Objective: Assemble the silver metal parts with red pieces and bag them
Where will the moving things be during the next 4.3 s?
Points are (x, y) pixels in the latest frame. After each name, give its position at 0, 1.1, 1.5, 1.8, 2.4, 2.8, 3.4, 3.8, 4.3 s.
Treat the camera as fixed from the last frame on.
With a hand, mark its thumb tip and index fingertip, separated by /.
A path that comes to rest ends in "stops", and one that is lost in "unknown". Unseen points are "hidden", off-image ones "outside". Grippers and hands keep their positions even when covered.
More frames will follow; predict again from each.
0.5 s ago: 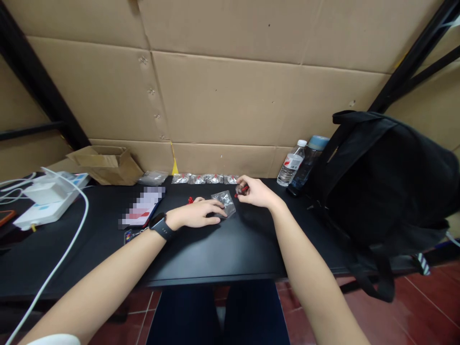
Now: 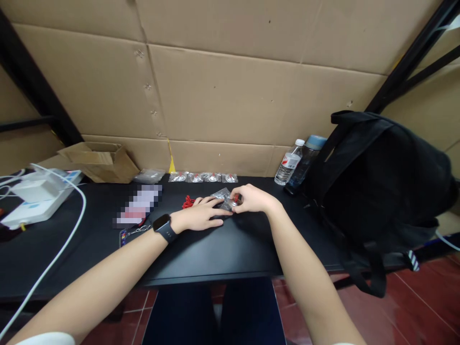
silver disc assembly with red pieces: (236, 199) (228, 202) (225, 201) (226, 199) (226, 197) (223, 196) (222, 195) (220, 195) (218, 194)
left hand: (222, 223)/(231, 214) (220, 225)/(230, 214) (220, 225)/(229, 214) (220, 225)/(230, 214) (216, 216)/(225, 214) (216, 200)/(217, 200) (213, 198)/(213, 191) (210, 199)/(215, 196) (210, 196)/(215, 190)
right hand: (236, 210)/(233, 203) (231, 208)/(232, 200) (231, 205)/(230, 198) (227, 203)/(231, 195) (226, 198)/(228, 192) (231, 202)/(230, 200) (230, 192)/(232, 195) (226, 193)/(224, 192) (227, 190)/(221, 188)

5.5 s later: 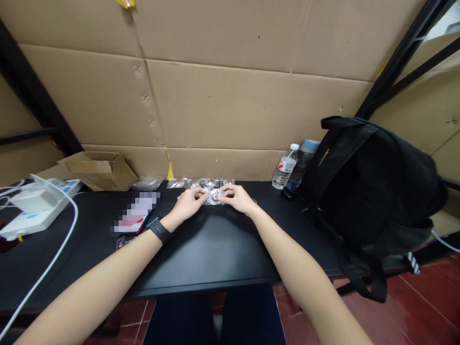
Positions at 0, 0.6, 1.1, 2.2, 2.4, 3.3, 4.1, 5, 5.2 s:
small clear plastic bag: (215, 196) (213, 194) (182, 182) (185, 184) stops
silver disc assembly with red pieces: (215, 196) (213, 194) (182, 182) (186, 185) stops
silver metal disc: (253, 202) (253, 202) hidden (250, 201) (250, 201) (249, 200) (251, 195) (213, 197) (211, 198)
left hand: (210, 197)/(210, 196) (207, 196)/(208, 197) (178, 181)/(176, 182) (186, 207)/(190, 204) (185, 205)/(190, 204) (186, 203)/(190, 204) unknown
right hand: (218, 200)/(219, 193) (215, 197)/(220, 192) (238, 186)/(236, 181) (253, 210)/(248, 199) (253, 209)/(247, 200) (254, 208)/(246, 199) (252, 202)/(247, 195) (216, 209)/(211, 192) (215, 209)/(211, 193)

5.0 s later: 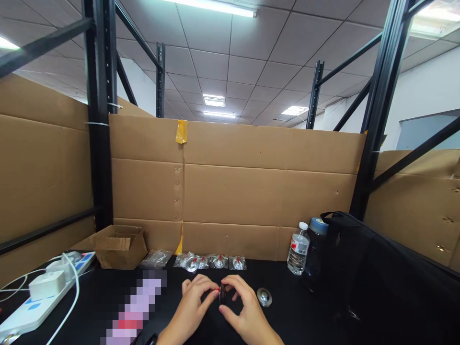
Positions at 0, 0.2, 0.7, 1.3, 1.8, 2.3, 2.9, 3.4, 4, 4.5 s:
silver metal disc: (222, 294) (220, 294) (220, 296) (220, 294) (220, 290) (221, 292) (225, 296) (226, 320) outside outside
small red plastic piece: (218, 289) hidden hidden hidden (218, 290) (219, 294) hidden hidden outside (224, 344)
left hand: (220, 291)/(220, 295) (220, 293)/(221, 299) (215, 296)/(222, 297) (215, 296)/(219, 300) (214, 290)/(217, 291) (220, 294)/(220, 295) (224, 295)/(224, 297) (223, 319)/(225, 323) outside outside
right hand: (224, 311)/(220, 285) (223, 312)/(220, 286) (220, 312)/(219, 287) (218, 311)/(220, 290) (222, 296)/(221, 297) (220, 300)/(222, 292) (223, 299)/(226, 291) (227, 335)/(228, 315) outside outside

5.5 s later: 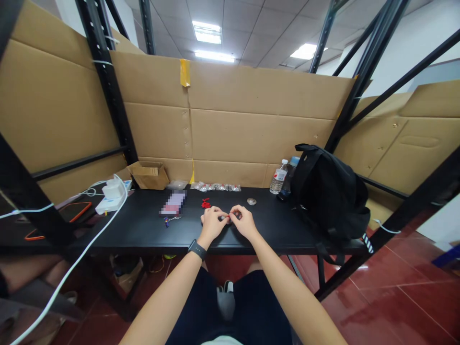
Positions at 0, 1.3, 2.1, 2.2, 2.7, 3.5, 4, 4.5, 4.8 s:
silver metal disc: (252, 201) (251, 199) (230, 195) (230, 195) (230, 195) (229, 197) (229, 197) (232, 198) (232, 204)
left hand: (228, 219)/(229, 218) (205, 199)/(204, 200) (228, 196)/(228, 197) (228, 196)/(228, 198) (228, 196)/(229, 198) (228, 198)/(229, 200) (228, 198)/(228, 200) (229, 198)/(229, 197) (232, 208)/(233, 202)
right hand: (233, 214)/(232, 214) (250, 201)/(250, 196) (230, 201)/(232, 192) (229, 201)/(232, 192) (229, 202)/(231, 192) (228, 204)/(231, 195) (232, 199)/(231, 198) (235, 200)/(235, 200) (235, 201)/(235, 202)

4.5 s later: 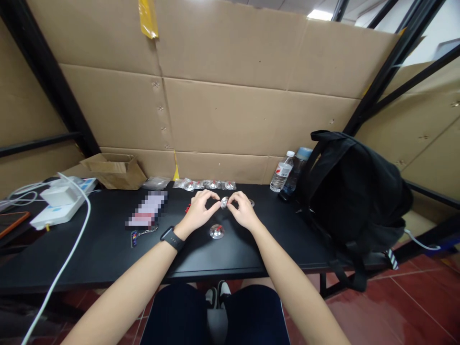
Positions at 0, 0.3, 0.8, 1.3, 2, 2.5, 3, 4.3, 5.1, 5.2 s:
silver metal disc: (216, 231) (216, 231) (216, 231) (216, 231) (216, 231) (215, 227) (214, 221) (213, 197) (217, 197) (218, 198)
silver metal disc: (224, 202) (224, 210) (230, 212) (231, 214) (230, 214) (230, 214) (230, 214) (217, 197) stops
small red plastic piece: (226, 202) (226, 208) (232, 211) (232, 212) (232, 211) (231, 211) hidden hidden hidden hidden
small clear plastic bag: hidden hidden hidden (161, 182) (224, 206) (216, 201) (216, 201) (216, 201) (220, 201) (220, 201)
left hand: (220, 202)/(219, 201) (224, 214)/(226, 206) (188, 188)/(189, 183) (160, 184)/(157, 184) (226, 210)/(228, 207) (215, 222)/(215, 228) (214, 215)/(213, 219) (213, 192)/(213, 196) (215, 196)/(215, 197) (216, 198)/(216, 198)
right hand: (228, 204)/(228, 204) (228, 206)/(228, 207) (235, 209)/(235, 210) (237, 209)/(237, 208) (235, 214)/(232, 211) (234, 213)/(232, 214) (232, 214)/(232, 210) (218, 197)/(219, 198) (220, 202)/(218, 187) (219, 202)/(217, 189)

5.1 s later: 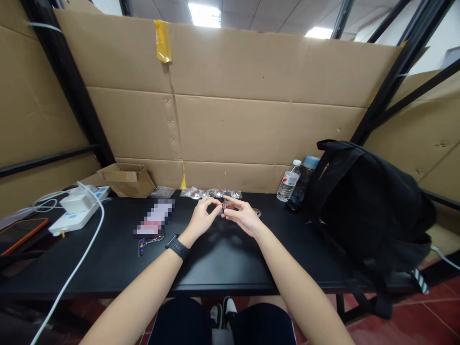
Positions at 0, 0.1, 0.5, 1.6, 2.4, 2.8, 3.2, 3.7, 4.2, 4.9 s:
silver metal disc: (223, 206) (224, 207) (241, 199) (239, 211) (244, 216) (246, 219) (241, 218) (234, 217) (231, 217) (228, 211)
silver metal disc: (226, 205) (226, 206) (242, 198) (241, 210) (245, 215) (247, 218) (242, 217) (235, 216) (232, 216) (229, 211)
small red plastic piece: hidden hidden (242, 199) hidden (243, 214) (243, 218) (239, 216) (235, 214) (231, 211) hidden
small clear plastic bag: (226, 211) (226, 211) (227, 211) (232, 228) (229, 216) (229, 213) (228, 210) (227, 211) (229, 216) (228, 212)
left hand: (220, 206)/(221, 207) (222, 207)/(222, 208) (222, 210)/(223, 208) (228, 221)/(226, 231) (227, 234)/(233, 231) (229, 236)/(235, 227) (229, 238)/(236, 229) (228, 240)/(236, 230) (225, 235)/(233, 231) (222, 212)/(222, 213)
right hand: (226, 211)/(224, 197) (225, 212)/(223, 198) (235, 203)/(236, 191) (234, 219)/(236, 213) (240, 227)/(241, 221) (243, 229)/(246, 225) (237, 229)/(241, 223) (236, 225)/(237, 221) (231, 213)/(236, 213) (234, 215)/(237, 215)

